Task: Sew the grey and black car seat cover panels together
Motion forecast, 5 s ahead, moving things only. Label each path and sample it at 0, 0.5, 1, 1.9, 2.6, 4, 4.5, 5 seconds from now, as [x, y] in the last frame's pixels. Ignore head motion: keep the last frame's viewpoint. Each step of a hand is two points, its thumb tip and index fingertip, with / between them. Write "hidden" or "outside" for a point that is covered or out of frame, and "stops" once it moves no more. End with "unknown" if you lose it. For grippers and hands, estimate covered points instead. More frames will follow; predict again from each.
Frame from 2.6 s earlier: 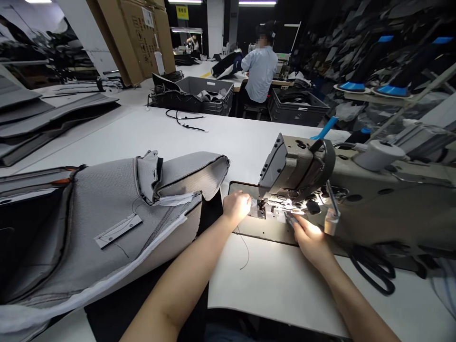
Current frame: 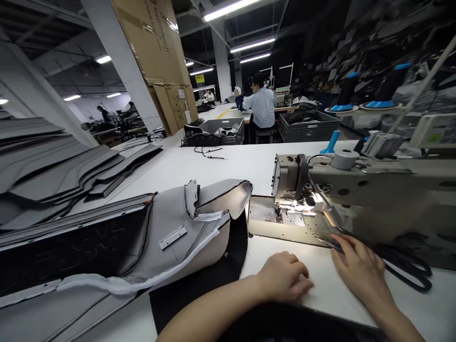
grey and black car seat cover: [146, 249] [146, 249] [146, 249] [161, 265] [184, 256] [187, 274] stops
blue thread snips: [333, 245] [339, 256] [335, 248] [336, 244] stops
right hand: [337, 250]/[334, 237] [344, 261]/[335, 248] [339, 259]/[329, 243] unknown

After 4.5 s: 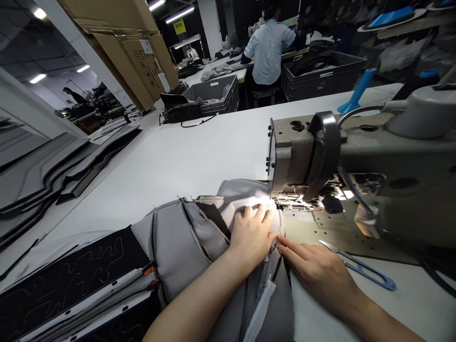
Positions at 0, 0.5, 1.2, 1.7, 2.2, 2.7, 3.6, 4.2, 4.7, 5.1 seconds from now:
grey and black car seat cover: [171, 276] [171, 284] [183, 275] [186, 262] [184, 280] [184, 272] [194, 256] [203, 249] [197, 250] [197, 251]
left hand: [276, 233]/[271, 213] [276, 233]/[275, 218] [288, 227]/[280, 219] [272, 271]/[266, 210] [276, 260]/[277, 233] [277, 259]/[292, 242] [278, 241]/[289, 242] [281, 233]/[289, 236] [272, 221]/[274, 214] [274, 227]/[281, 222]
right hand: [297, 254]/[279, 248] [302, 255]/[281, 246] [298, 246]/[298, 252] outside/[242, 331] [291, 328]/[280, 306] [282, 321]/[273, 298] [279, 275]/[264, 266] [281, 284]/[265, 259] [275, 282]/[257, 263] [273, 281]/[259, 263]

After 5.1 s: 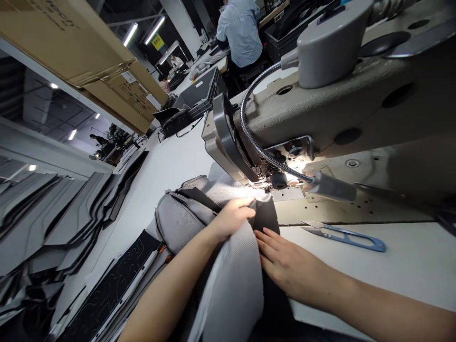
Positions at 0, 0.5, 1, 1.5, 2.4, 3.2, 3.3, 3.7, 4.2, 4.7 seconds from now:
grey and black car seat cover: [175, 252] [179, 253] [178, 248] [181, 256] [183, 259] [184, 247] [185, 247] [185, 249] [183, 248] [187, 243]
left hand: [255, 214]/[265, 207] [261, 218]/[279, 214] [257, 220]/[263, 198] [243, 228]/[259, 216] [260, 232]/[274, 227] [253, 201]/[255, 200] unknown
right hand: [263, 266]/[249, 251] [264, 260]/[251, 257] [276, 274]/[253, 253] [280, 303]/[256, 271] [273, 274]/[263, 258] [271, 257]/[257, 242] [271, 257]/[257, 240] [273, 258]/[262, 244] [279, 248]/[263, 236] [275, 241]/[265, 233]

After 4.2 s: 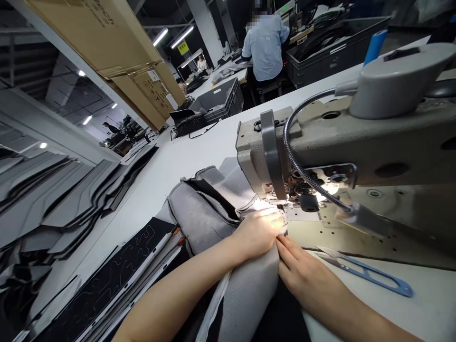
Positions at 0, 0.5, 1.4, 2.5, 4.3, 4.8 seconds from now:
grey and black car seat cover: [189, 252] [194, 248] [189, 258] [194, 258] [185, 260] [175, 263]
left hand: [276, 228]/[283, 227] [280, 224]/[285, 224] [276, 226]/[284, 225] [278, 226]/[281, 222] [265, 334]/[301, 269] [219, 215]/[238, 209]
right hand: [290, 270]/[273, 253] [286, 262]/[275, 251] [303, 227]/[287, 214] [295, 223]/[284, 213] outside/[149, 328] [203, 308]/[199, 305]

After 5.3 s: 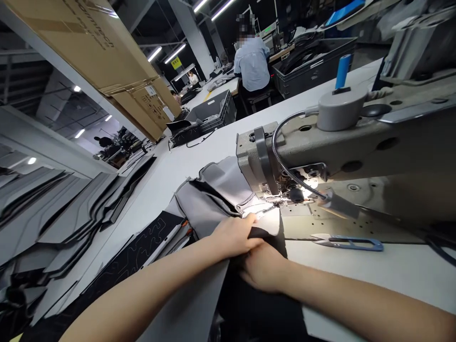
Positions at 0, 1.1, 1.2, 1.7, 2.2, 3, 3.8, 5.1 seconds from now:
grey and black car seat cover: [196, 242] [202, 251] [202, 251] [201, 253] [200, 247] [197, 240] [200, 235] [204, 235]
left hand: [264, 242]/[257, 228] [271, 235]/[277, 219] [271, 235]/[277, 217] [269, 235]/[275, 221] [266, 234]/[277, 222] [266, 222]/[273, 216] [269, 228]/[274, 224] [272, 236]/[275, 213]
right hand: [240, 259]/[243, 255] [282, 265]/[270, 255] [283, 264]/[270, 254] [283, 261]/[271, 255] [280, 256]/[267, 244] [282, 251]/[268, 236] [286, 245]/[271, 230] [303, 281]/[270, 267]

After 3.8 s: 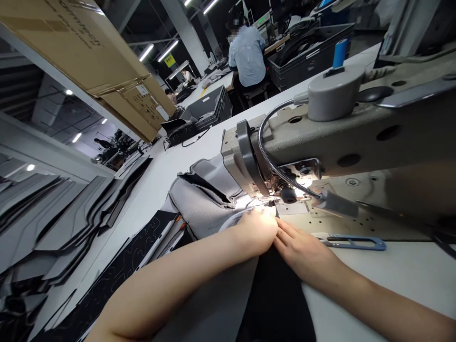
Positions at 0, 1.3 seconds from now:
left hand: [265, 229]/[270, 225] [267, 238]/[271, 213]
right hand: [283, 247]/[267, 231] [301, 286]/[265, 272]

